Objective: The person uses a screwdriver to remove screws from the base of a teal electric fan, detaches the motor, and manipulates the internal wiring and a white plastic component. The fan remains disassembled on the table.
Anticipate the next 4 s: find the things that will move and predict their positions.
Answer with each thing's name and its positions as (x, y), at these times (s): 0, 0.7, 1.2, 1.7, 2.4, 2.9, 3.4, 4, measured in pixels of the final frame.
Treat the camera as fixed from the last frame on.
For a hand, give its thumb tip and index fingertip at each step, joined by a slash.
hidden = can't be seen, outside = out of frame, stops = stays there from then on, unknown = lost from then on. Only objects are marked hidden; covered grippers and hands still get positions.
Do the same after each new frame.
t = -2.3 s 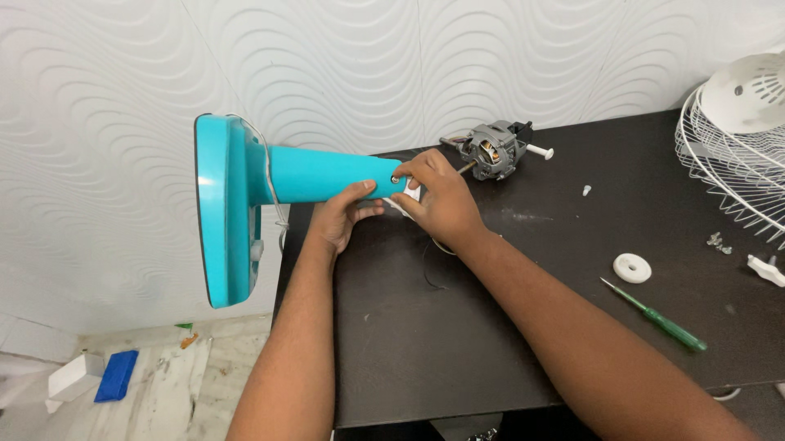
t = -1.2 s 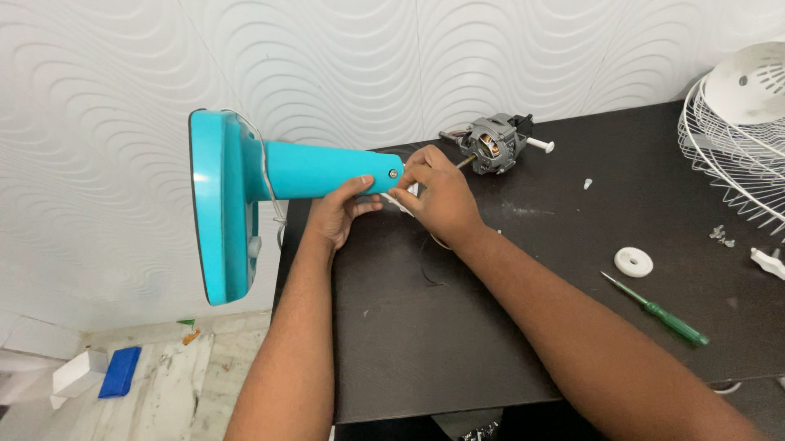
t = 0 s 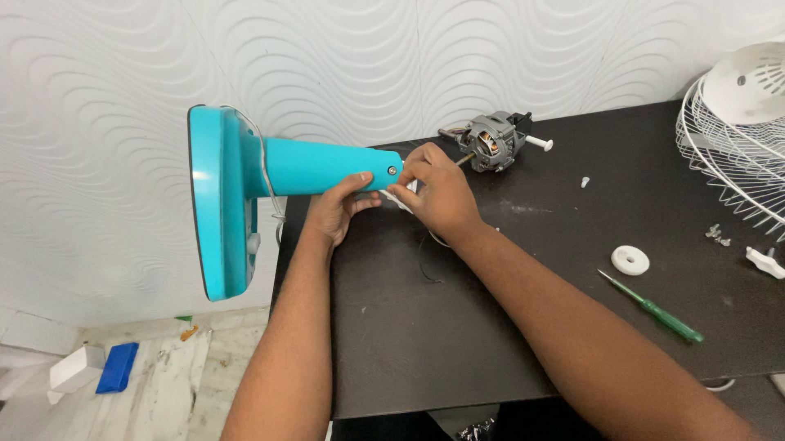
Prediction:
right hand: (391, 192)/(402, 181) (390, 192)/(403, 181) (391, 192)/(403, 183) (392, 194)/(398, 171) (392, 193)/(396, 171) (390, 191)/(395, 167) (393, 187)/(397, 152) (391, 190)/(392, 170)

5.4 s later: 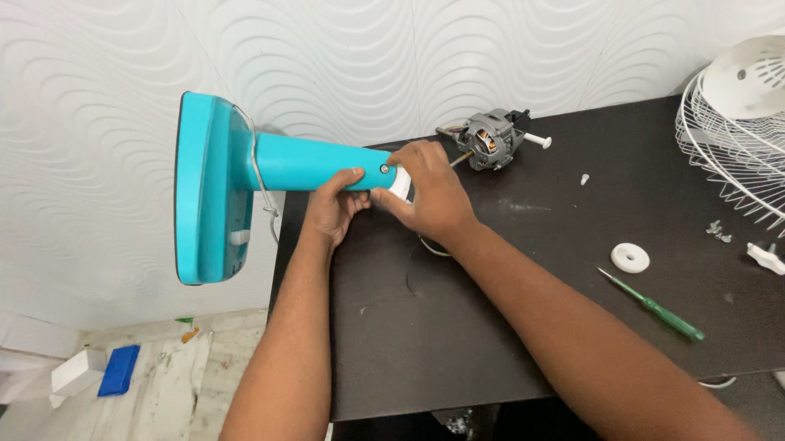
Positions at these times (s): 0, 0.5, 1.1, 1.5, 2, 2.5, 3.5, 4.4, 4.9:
teal fan stand: (251, 165) (246, 159) (243, 128) (258, 101) (270, 125) (277, 128) (281, 127) (252, 138) (253, 138)
green screwdriver: (651, 305) (651, 305) (651, 305) (651, 305) (651, 305) (651, 305) (472, 199) (398, 184) (400, 185)
left hand: (356, 169)/(359, 170) (356, 161)/(353, 165) (365, 154)/(354, 166) (370, 165)/(364, 159) (376, 173)/(373, 166) (385, 184)/(375, 166) (374, 182)/(360, 171) (357, 168)/(349, 161) (357, 167)/(348, 160)
right hand: (379, 198)/(391, 162) (379, 207)/(384, 160) (389, 190)/(389, 158) (402, 171)/(386, 170) (405, 175)/(408, 174) (402, 178)/(406, 173) (470, 211)/(481, 195) (394, 194)/(389, 177) (396, 196)/(389, 178)

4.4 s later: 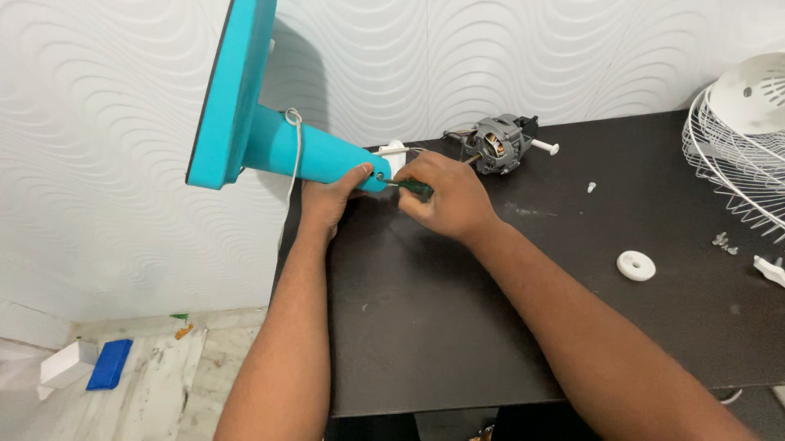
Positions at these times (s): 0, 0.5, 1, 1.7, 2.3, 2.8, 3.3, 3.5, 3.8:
right hand: (404, 195)/(400, 177) (405, 197)/(399, 179) (399, 185)/(408, 176) (407, 187)/(417, 176) stops

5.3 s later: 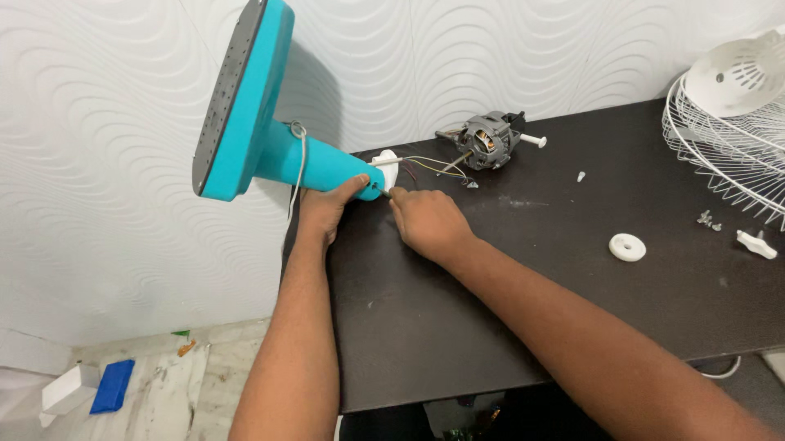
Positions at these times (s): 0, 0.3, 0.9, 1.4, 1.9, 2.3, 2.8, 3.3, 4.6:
teal fan stand: (270, 142) (282, 136) (266, 109) (262, 107) (252, 103) (253, 94) (265, 92) (310, 103) (325, 107)
green screwdriver: (397, 200) (397, 205) (377, 211) (378, 216) (368, 212) (366, 215) (366, 219) (368, 225) (372, 230)
left hand: (363, 179)/(354, 171) (368, 184)/(360, 176) (348, 182)/(351, 163) (348, 178)/(343, 159) (337, 165)/(330, 155) (327, 161)/(332, 155) (337, 159)/(342, 161) (354, 177)/(348, 173) (360, 183)/(359, 175)
right hand: (394, 205)/(397, 201) (398, 201)/(386, 208) (376, 215)/(378, 206) (374, 213)/(373, 217) (370, 219)/(369, 208) (364, 223)/(363, 211) (363, 219)/(356, 230) (371, 219)/(358, 231) (369, 230)/(356, 238)

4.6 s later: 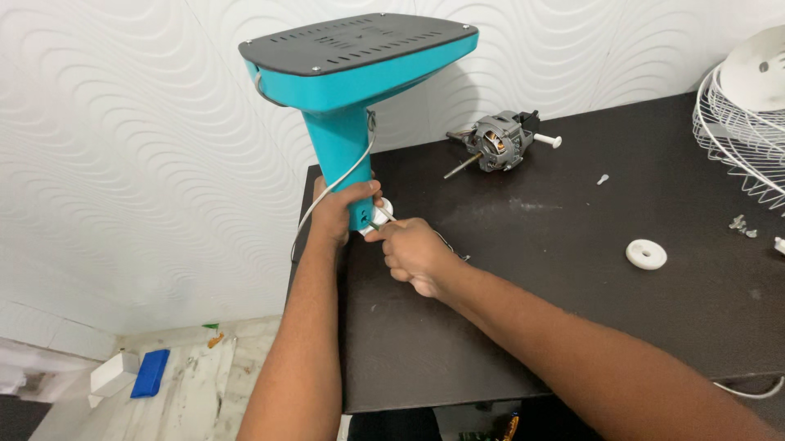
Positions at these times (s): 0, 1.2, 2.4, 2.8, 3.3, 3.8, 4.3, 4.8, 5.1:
teal fan stand: (337, 110) (285, 84) (252, 95) (251, 90) (257, 93) (260, 99) (262, 102) (283, 108) (284, 110)
green screwdriver: (385, 233) (424, 208) (413, 223) (439, 182) (392, 196) (396, 207) (395, 210) (393, 209) (387, 214)
left hand: (372, 185)/(371, 177) (365, 175)/(369, 151) (348, 165)/(350, 146) (343, 161)/(342, 148) (342, 165)/(344, 150) (343, 166)/(344, 150) (345, 169)/(345, 152) (354, 171)/(353, 161) (355, 171)/(352, 160)
right hand: (382, 233)/(369, 240) (411, 172)/(390, 222) (408, 188)/(382, 222) (443, 169)/(428, 183) (378, 203)/(374, 183) (390, 213)/(392, 203) (387, 215)/(390, 205) (387, 214)/(393, 206) (386, 222)/(389, 214)

